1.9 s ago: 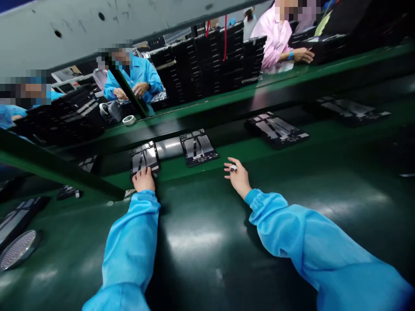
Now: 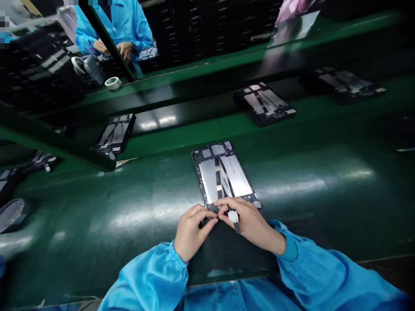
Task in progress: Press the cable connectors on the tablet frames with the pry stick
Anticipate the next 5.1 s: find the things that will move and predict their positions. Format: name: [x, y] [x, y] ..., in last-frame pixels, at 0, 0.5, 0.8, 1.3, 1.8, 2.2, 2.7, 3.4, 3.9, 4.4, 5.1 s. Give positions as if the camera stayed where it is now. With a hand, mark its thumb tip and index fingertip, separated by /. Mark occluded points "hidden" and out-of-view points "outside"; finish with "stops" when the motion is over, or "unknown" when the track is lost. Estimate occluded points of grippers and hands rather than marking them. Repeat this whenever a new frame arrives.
black pry stick with white tape: [234, 218] [230, 221] [230, 222] [256, 222] [259, 222] [249, 227] [258, 225] [246, 224] [226, 189] [226, 190] [245, 195]
left hand: [216, 218]/[217, 216] [206, 227]/[214, 217] [204, 227]/[214, 218] [207, 228]/[218, 217] [206, 228]/[218, 217] [205, 229]/[216, 220] [208, 268]/[216, 258] [214, 274]/[224, 266] [210, 228]/[213, 221] [210, 228]/[214, 221] [206, 227]/[217, 221]
right hand: [222, 214]/[214, 207] [226, 216]/[210, 207] [228, 216]/[211, 207] [237, 217]/[224, 203] [241, 216]/[236, 217] [235, 226]/[226, 224] [234, 230]/[233, 233] [228, 228]/[233, 235] [214, 203]/[219, 203] [215, 204]/[220, 205] [231, 202]/[236, 205]

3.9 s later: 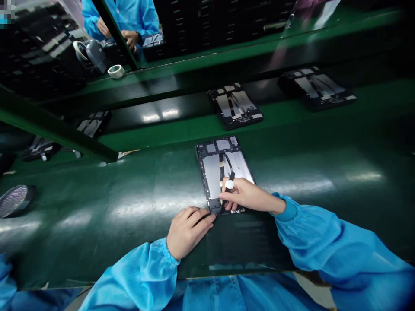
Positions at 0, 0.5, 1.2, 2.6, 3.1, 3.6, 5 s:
open tablet frame: [226, 174] [226, 173] [226, 173] [227, 174] [227, 176] [193, 182] [125, 118]
open tablet frame: [235, 106] [235, 106] [235, 106] [235, 106] [235, 106] [235, 106] [231, 178]
black pry stick with white tape: [229, 186] [229, 187] [249, 193] [262, 177] [260, 177] [213, 177] [282, 204]
left hand: [211, 223]/[215, 216] [211, 223]/[215, 217] [207, 222]/[218, 216] [208, 220]/[219, 213] [207, 220]/[216, 214] [196, 216]/[198, 205] [214, 219]/[209, 196]
right hand: [216, 199]/[222, 199] [217, 200]/[222, 201] [234, 198]/[239, 202] [248, 175]/[251, 182] [244, 176]/[248, 181] [200, 177]/[202, 182] [263, 207]/[262, 184]

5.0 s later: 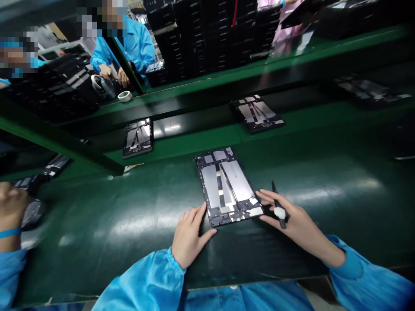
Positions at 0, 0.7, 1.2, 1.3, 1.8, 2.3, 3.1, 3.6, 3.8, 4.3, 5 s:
black pry stick with white tape: [279, 211] [235, 223] [236, 228] [236, 226] [254, 229] [263, 227] [248, 243] [245, 249] [252, 203] [229, 194] [229, 194]
left hand: [215, 229]/[209, 205] [216, 226]/[218, 224] [210, 232]/[220, 224] [210, 231]/[222, 223] [212, 231]/[223, 224] [209, 232]/[220, 226] [221, 288]/[230, 273] [223, 294]/[232, 278] [221, 276]/[230, 264] [212, 234]/[217, 228] [211, 234]/[218, 227]
right hand: [261, 215]/[259, 192] [228, 219]/[214, 208] [229, 219]/[213, 209] [230, 218]/[215, 208] [237, 226]/[231, 225] [244, 223]/[236, 222] [232, 248]/[235, 252] [229, 249]/[235, 257] [232, 214]/[240, 217] [217, 207]/[222, 208] [217, 206]/[223, 210]

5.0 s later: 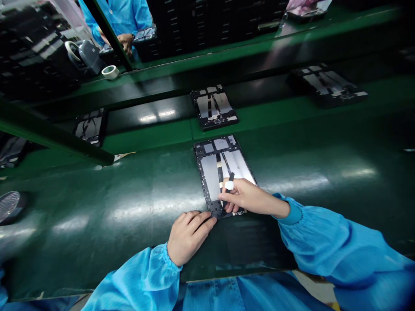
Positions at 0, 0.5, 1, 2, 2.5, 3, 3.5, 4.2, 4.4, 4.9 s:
open tablet frame: [224, 174] [225, 173] [228, 172] [227, 171] [152, 174] [121, 120] stops
open tablet frame: [214, 106] [214, 106] [214, 106] [214, 106] [214, 106] [214, 106] [222, 171] [230, 177] [229, 176] [228, 175]
black pry stick with white tape: [229, 186] [249, 189] [248, 191] [272, 179] [199, 170] [209, 130] [260, 187] [233, 220] stops
left hand: [209, 225]/[217, 219] [206, 226]/[219, 218] [207, 225]/[221, 217] [212, 224]/[221, 216] [168, 198]/[173, 186] [164, 142]/[161, 127] [204, 206]/[198, 180] [215, 218]/[215, 217] [214, 220]/[215, 218] [203, 224]/[215, 217]
right hand: [216, 198]/[222, 202] [234, 194]/[238, 200] [234, 196]/[238, 202] [252, 177]/[255, 185] [189, 166]/[182, 166] [207, 131]/[206, 122] [249, 197]/[244, 170] [225, 213]/[213, 210] [227, 211]/[212, 206] [230, 214]/[211, 205]

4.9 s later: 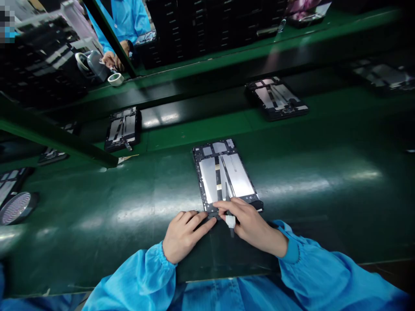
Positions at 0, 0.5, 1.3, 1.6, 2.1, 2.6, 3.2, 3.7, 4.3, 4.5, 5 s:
open tablet frame: [225, 176] [222, 176] [223, 176] [223, 175] [221, 172] [221, 172] [219, 171] [218, 171] stops
black pry stick with white tape: [230, 221] [256, 225] [248, 227] [248, 225] [249, 209] [255, 206] [225, 181] [225, 181] [238, 179] [241, 186] [242, 185]
left hand: [203, 226]/[215, 218] [209, 225]/[218, 217] [203, 227]/[215, 220] [204, 228]/[215, 221] [217, 243]/[228, 237] [217, 242]/[228, 238] [204, 218]/[209, 212] [205, 218]/[210, 212] [202, 220]/[214, 211] [202, 218]/[214, 211] [204, 217]/[216, 209]
right hand: [230, 215]/[211, 206] [239, 221]/[227, 210] [233, 224]/[224, 221] [231, 223]/[225, 221] [233, 215]/[238, 217] [235, 209]/[242, 213] [213, 191]/[218, 192] [212, 192]/[218, 194] [222, 188]/[228, 191] [228, 193]/[233, 196] [226, 193]/[233, 195]

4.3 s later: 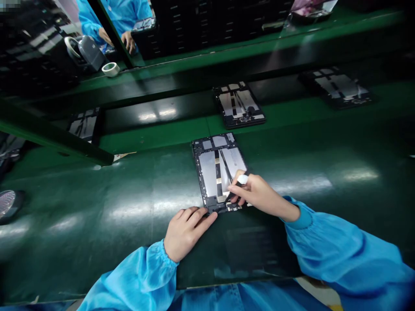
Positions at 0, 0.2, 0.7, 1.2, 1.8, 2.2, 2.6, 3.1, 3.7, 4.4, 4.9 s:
open tablet frame: [222, 171] [221, 171] [223, 171] [223, 170] [163, 150] [135, 116] stops
open tablet frame: [239, 105] [239, 105] [239, 105] [239, 105] [239, 105] [239, 105] [225, 125] [235, 185] [236, 182] [235, 180] [231, 180]
black pry stick with white tape: [241, 181] [244, 188] [245, 187] [247, 187] [223, 161] [242, 127] [250, 139] [274, 211] [237, 223] [230, 230] [245, 229]
left hand: [203, 221]/[215, 213] [203, 220]/[215, 212] [204, 218]/[217, 210] [214, 219]/[222, 209] [175, 177]/[180, 168] [170, 139]/[173, 124] [197, 150]/[195, 136] [213, 227]/[207, 202] [216, 222]/[218, 217] [208, 228]/[216, 220] [206, 229]/[218, 220]
right hand: [224, 189]/[230, 192] [230, 194]/[235, 198] [228, 194]/[235, 197] [229, 194]/[237, 197] [211, 158]/[203, 155] [239, 125]/[241, 116] [240, 137]/[245, 125] [261, 211]/[256, 189] [223, 216]/[213, 209] [229, 219]/[210, 213] [234, 220]/[219, 209]

